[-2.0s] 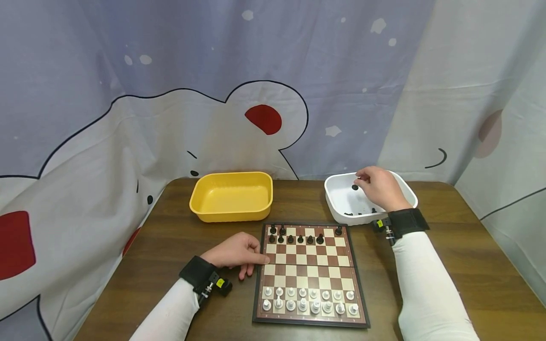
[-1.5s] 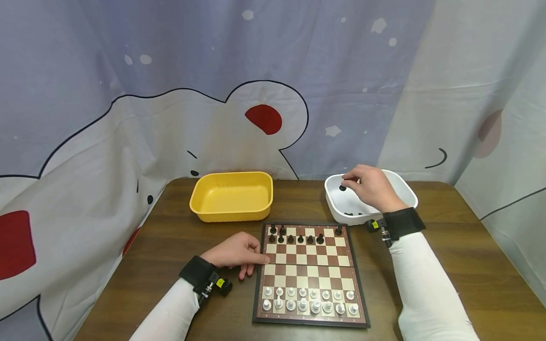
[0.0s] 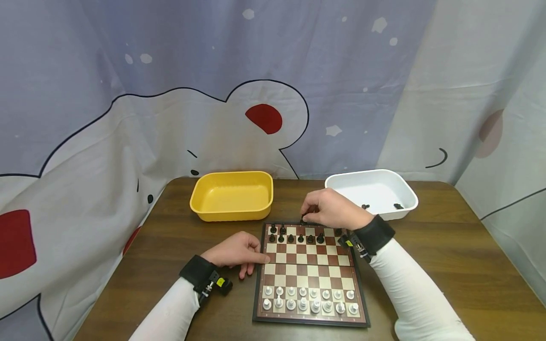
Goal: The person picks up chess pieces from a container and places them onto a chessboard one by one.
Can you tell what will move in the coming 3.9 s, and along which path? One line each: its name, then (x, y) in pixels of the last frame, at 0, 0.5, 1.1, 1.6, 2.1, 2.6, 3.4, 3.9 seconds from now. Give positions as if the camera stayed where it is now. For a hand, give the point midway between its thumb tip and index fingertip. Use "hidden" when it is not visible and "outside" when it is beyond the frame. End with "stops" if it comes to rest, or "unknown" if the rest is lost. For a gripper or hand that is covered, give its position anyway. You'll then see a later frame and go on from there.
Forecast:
tall black chess piece: (304, 219) (301, 227) stops
right hand: (299, 217) (297, 225) (297, 227) (298, 225) (310, 207) (336, 190) (364, 184) (372, 191)

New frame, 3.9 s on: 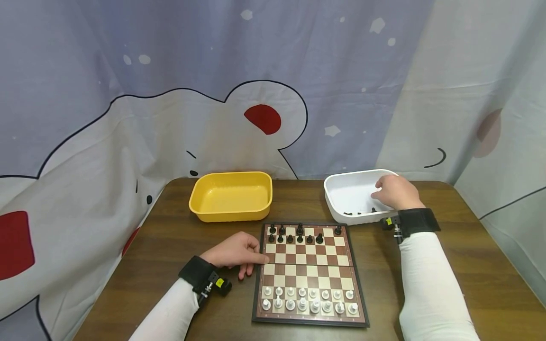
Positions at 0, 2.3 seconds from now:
right hand: (370, 191) (380, 205)

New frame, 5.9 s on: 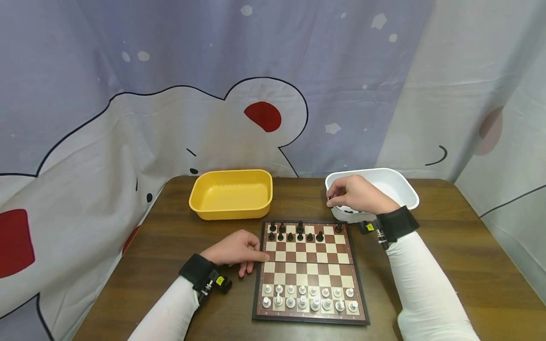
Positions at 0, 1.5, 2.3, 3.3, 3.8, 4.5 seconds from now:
black chess piece: (330, 198) (325, 224) (328, 227) stops
right hand: (324, 202) (321, 227) (325, 226) (322, 209) (341, 190) (367, 199)

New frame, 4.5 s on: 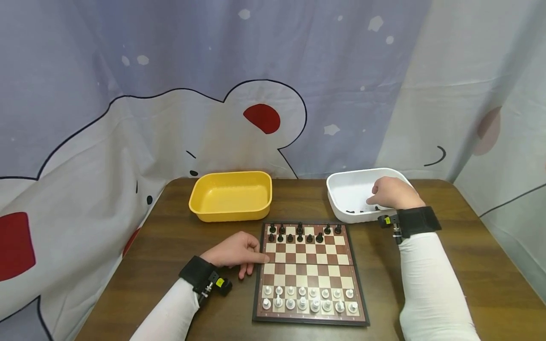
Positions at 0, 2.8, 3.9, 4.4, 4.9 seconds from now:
black chess pawn: (377, 208) hidden (345, 186) (325, 197) (323, 208)
right hand: (366, 200) (374, 202) (339, 188) (320, 199) (317, 210)

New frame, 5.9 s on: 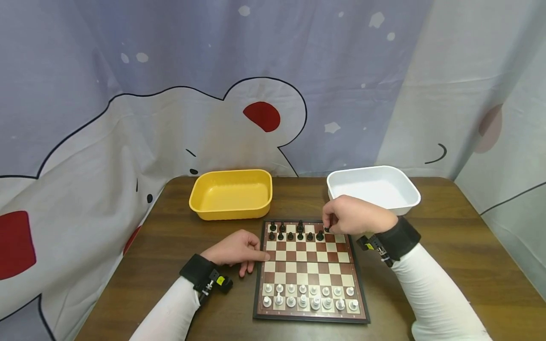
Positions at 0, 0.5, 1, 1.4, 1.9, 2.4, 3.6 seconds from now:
right hand: (328, 227) (329, 231) (329, 232) (328, 234) (329, 232) (329, 215) unknown

